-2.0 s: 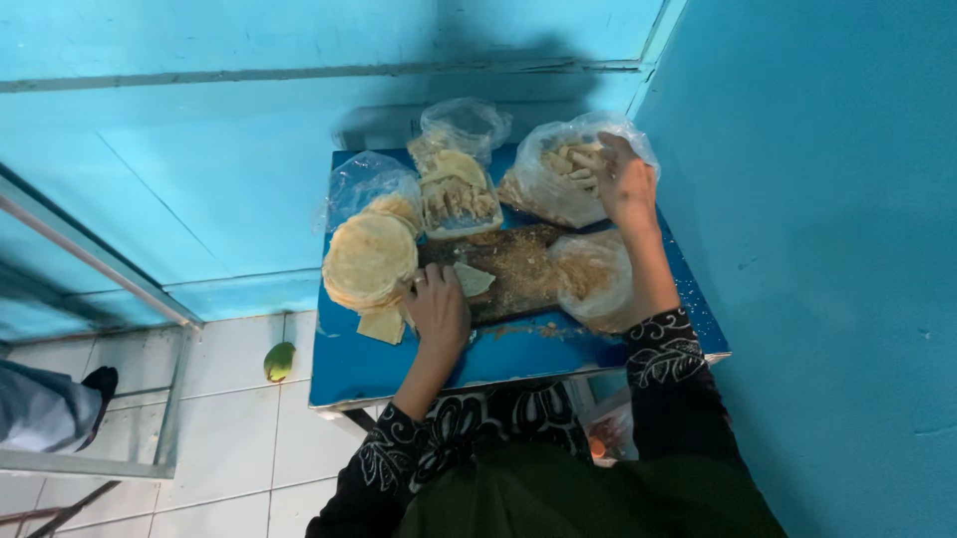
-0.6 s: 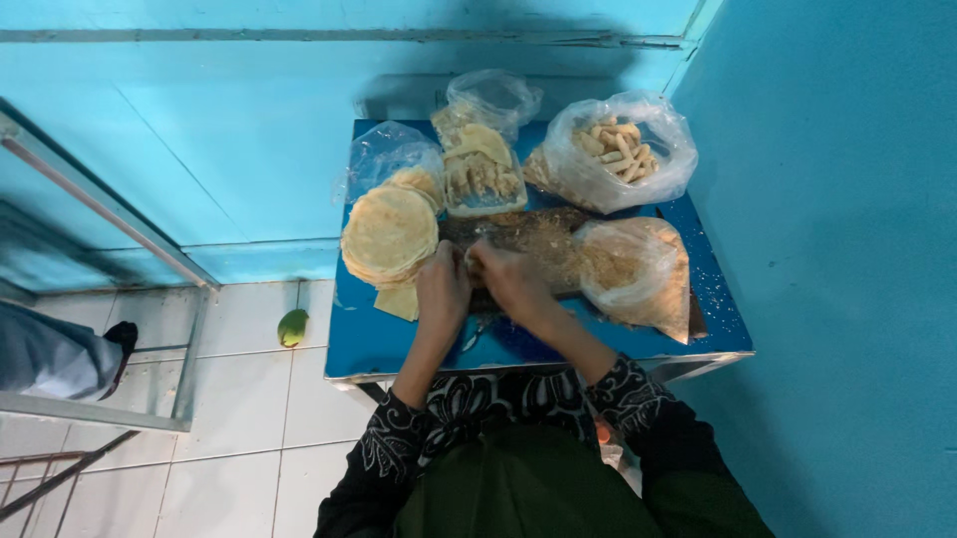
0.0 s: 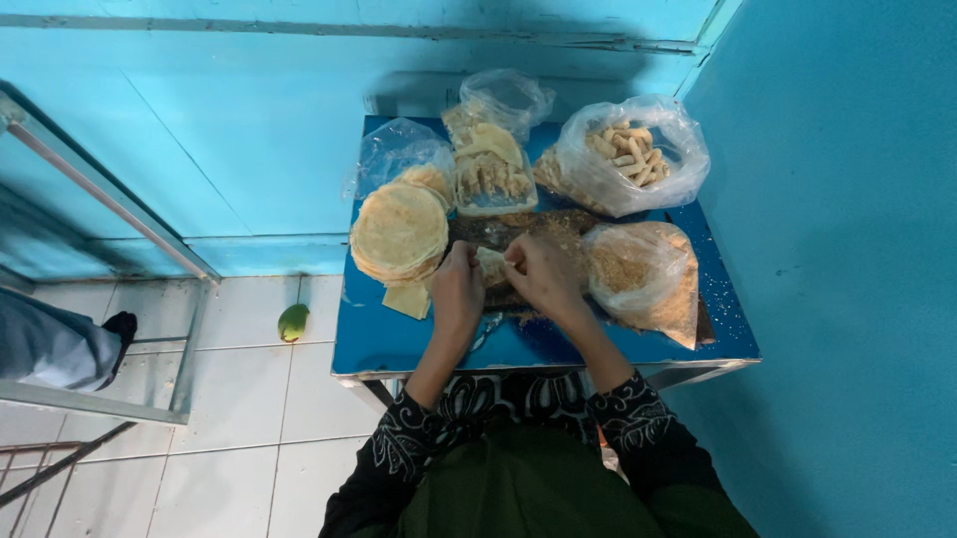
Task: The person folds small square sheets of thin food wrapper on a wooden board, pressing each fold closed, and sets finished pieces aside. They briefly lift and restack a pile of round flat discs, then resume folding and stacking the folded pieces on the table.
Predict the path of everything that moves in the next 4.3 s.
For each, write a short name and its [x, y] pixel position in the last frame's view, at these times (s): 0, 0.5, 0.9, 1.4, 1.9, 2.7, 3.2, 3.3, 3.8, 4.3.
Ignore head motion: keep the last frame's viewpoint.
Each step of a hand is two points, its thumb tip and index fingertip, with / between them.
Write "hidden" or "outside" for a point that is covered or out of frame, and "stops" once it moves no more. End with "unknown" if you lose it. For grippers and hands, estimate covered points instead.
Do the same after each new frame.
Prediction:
thin pale wrapper sheet: [490, 265] [465, 246] [483, 240] [495, 245] [494, 246] [491, 252] [485, 253] [484, 251] [492, 256] [489, 280]
left hand: [476, 263]/[471, 256] [460, 263]/[459, 254] [475, 255]/[474, 246] [495, 251]/[484, 249] [481, 253]/[484, 243] [482, 258]/[487, 247] [477, 257]/[476, 254] [477, 254]/[476, 250] [478, 259]/[481, 253] [479, 275]/[473, 268]
right hand: [505, 267]/[513, 257] [479, 262]/[475, 253] [496, 261]/[494, 249] [506, 254]/[513, 244] [502, 252]/[509, 248] [500, 256]/[504, 249] [490, 239]/[497, 233] [495, 249]/[499, 243] [505, 262]/[510, 253] [504, 292]/[508, 282]

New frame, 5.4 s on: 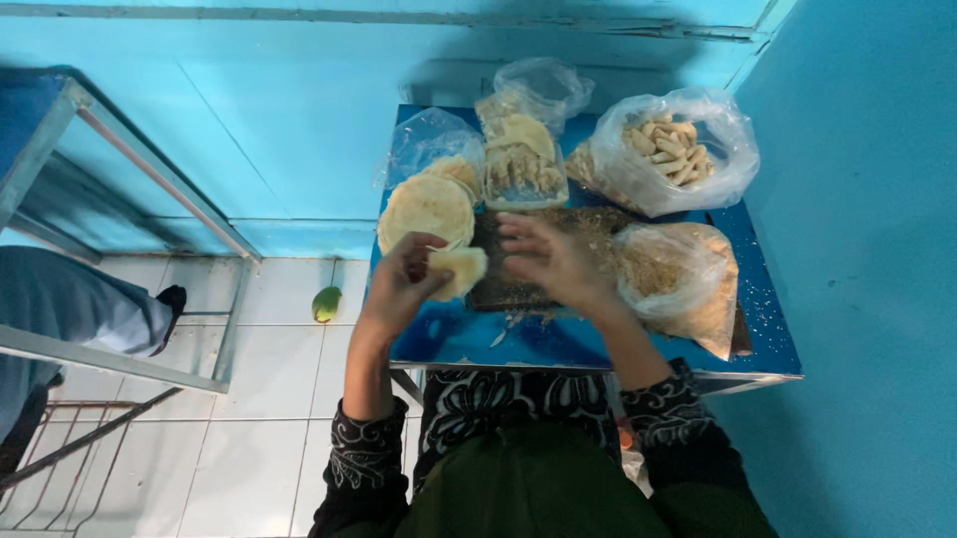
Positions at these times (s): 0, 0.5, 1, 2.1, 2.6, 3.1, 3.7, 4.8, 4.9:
small stack of cut wrapper sheets: [458, 271] [504, 261] [526, 248] [483, 255] [500, 257] [456, 254] [496, 251] [437, 241] [437, 241]
left hand: [450, 276]/[443, 248] [500, 241]/[493, 223] [546, 245]/[520, 219] [466, 249]/[462, 238] [485, 252]/[482, 236] [433, 252]/[431, 241] [476, 250]/[474, 247] [511, 280]/[510, 266] [513, 281]/[513, 264]
right hand: [508, 265]/[503, 219] [524, 266]/[522, 242] [549, 257]/[550, 246] [530, 245]/[533, 225] [522, 251]/[519, 251] [537, 248]/[540, 243] [514, 258]/[511, 227] [528, 213]/[519, 204] [549, 192]/[542, 184]

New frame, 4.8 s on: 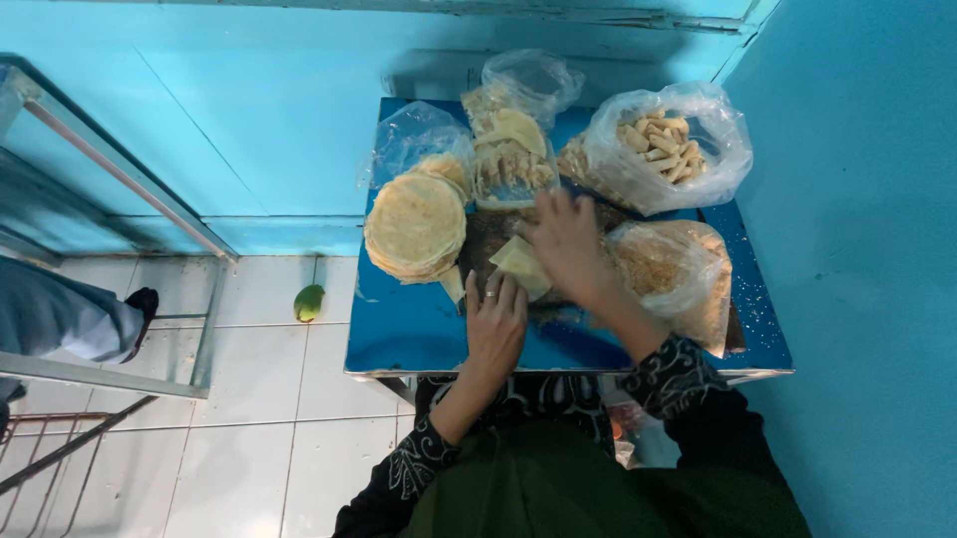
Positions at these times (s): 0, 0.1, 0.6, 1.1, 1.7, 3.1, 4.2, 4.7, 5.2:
plastic bag of brown crumb filling: [673, 278] [673, 278] [673, 278] [673, 278] [673, 278] [673, 278] [667, 274] [671, 268] [697, 250]
left hand: [517, 303]/[515, 288] [519, 304]/[519, 286] [519, 301]/[522, 281] [518, 304]/[521, 283] [508, 302]/[513, 277] [491, 281]/[485, 282] [492, 292]/[477, 288] stops
right hand: [532, 232]/[523, 222] [554, 210]/[545, 201] [561, 186]/[561, 191] [560, 277]/[518, 252] [537, 272]/[504, 258] [607, 247]/[617, 231] [689, 226]/[692, 207] [683, 219]/[686, 208] [713, 218]/[731, 194]

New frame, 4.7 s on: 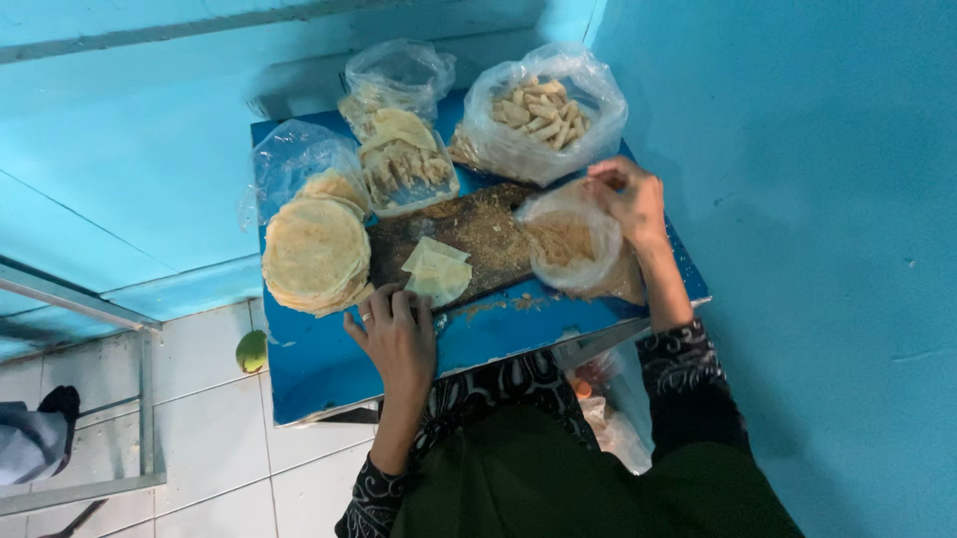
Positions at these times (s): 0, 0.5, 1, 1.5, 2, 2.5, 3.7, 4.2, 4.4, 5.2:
left hand: [426, 300]/[413, 302] [424, 298]/[409, 297] [425, 297]/[411, 298] [430, 293]/[423, 298] [429, 290]/[423, 285] [440, 282]/[430, 271] [444, 284]/[434, 280] [443, 291]/[438, 291] [457, 297]/[439, 296] [446, 289]/[437, 283]
right hand: [593, 185]/[593, 173] [617, 180]/[626, 154] [586, 218]/[560, 184] [548, 227]/[549, 212] [457, 279]/[451, 264] [470, 275]/[476, 257] [467, 275]/[466, 261] [475, 303]/[472, 278] [465, 286]/[474, 271] [457, 284]/[461, 269]

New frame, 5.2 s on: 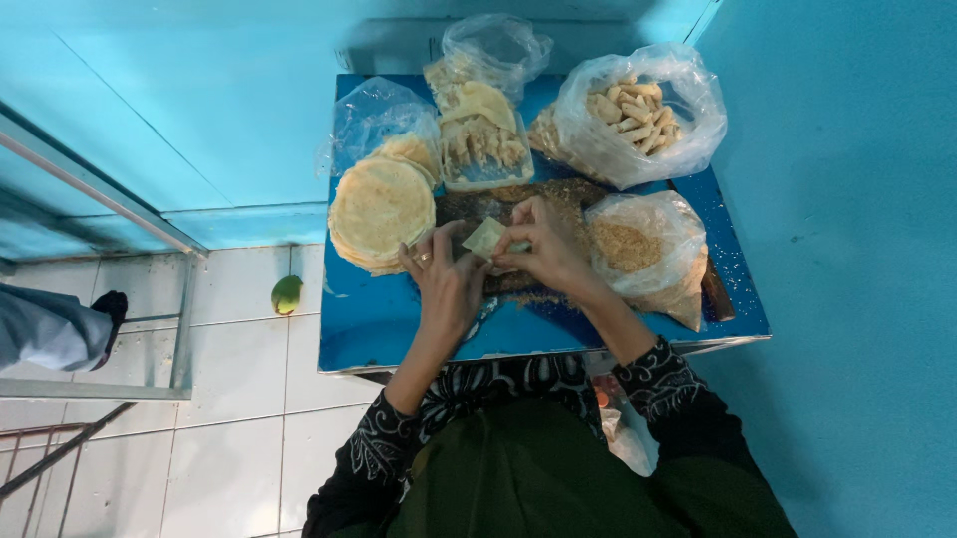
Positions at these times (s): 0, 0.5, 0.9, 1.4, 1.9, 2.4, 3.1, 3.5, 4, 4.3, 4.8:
thin pale wrapper sheet: [487, 251] [488, 249] [494, 239] [499, 228] [483, 234] [490, 226] [535, 211] [510, 255] [636, 118] [682, 105] [682, 105]
left hand: [484, 273]/[477, 265] [486, 268]/[480, 262] [492, 263]/[486, 258] [493, 248]/[488, 238] [477, 251]/[469, 227] [481, 249]/[466, 244] [480, 246]/[468, 243] [515, 268]/[504, 245] [460, 250]/[452, 235] [465, 257]/[456, 254] [464, 256]/[458, 242]
right hand: [495, 270]/[502, 256] [498, 266]/[504, 254] [504, 257]/[506, 250] [508, 248]/[512, 237] [494, 233]/[500, 223] [494, 233]/[500, 215] [551, 216]/[541, 207] [529, 254]/[519, 242] [653, 130]/[643, 119] [644, 199]/[638, 179] [620, 244]/[625, 222]

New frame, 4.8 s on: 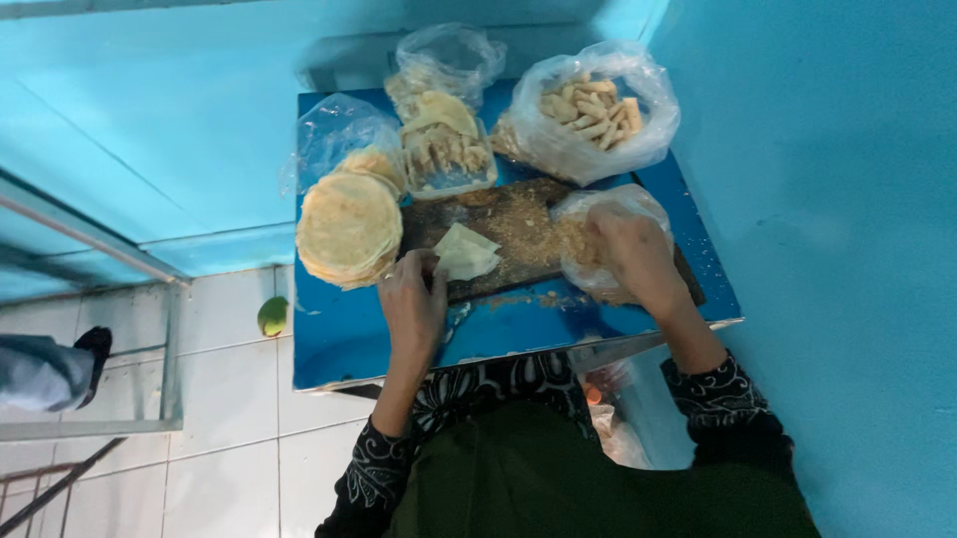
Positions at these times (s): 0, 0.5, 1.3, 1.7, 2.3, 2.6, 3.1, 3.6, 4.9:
left hand: [439, 273]/[432, 260] [442, 270]/[438, 257] [462, 266]/[452, 260] [456, 270]/[451, 261] [456, 257]/[447, 248] [454, 261]/[451, 257] [453, 262]/[446, 258] [450, 234]/[437, 228] [459, 223]/[455, 211]
right hand: [592, 250]/[593, 228] [467, 263]/[469, 247] [478, 264]/[483, 253] [484, 274]/[476, 259] [471, 254]/[472, 245] [481, 258]/[480, 250] [477, 255]/[483, 247] [466, 235]/[476, 228] [603, 210]/[609, 203]

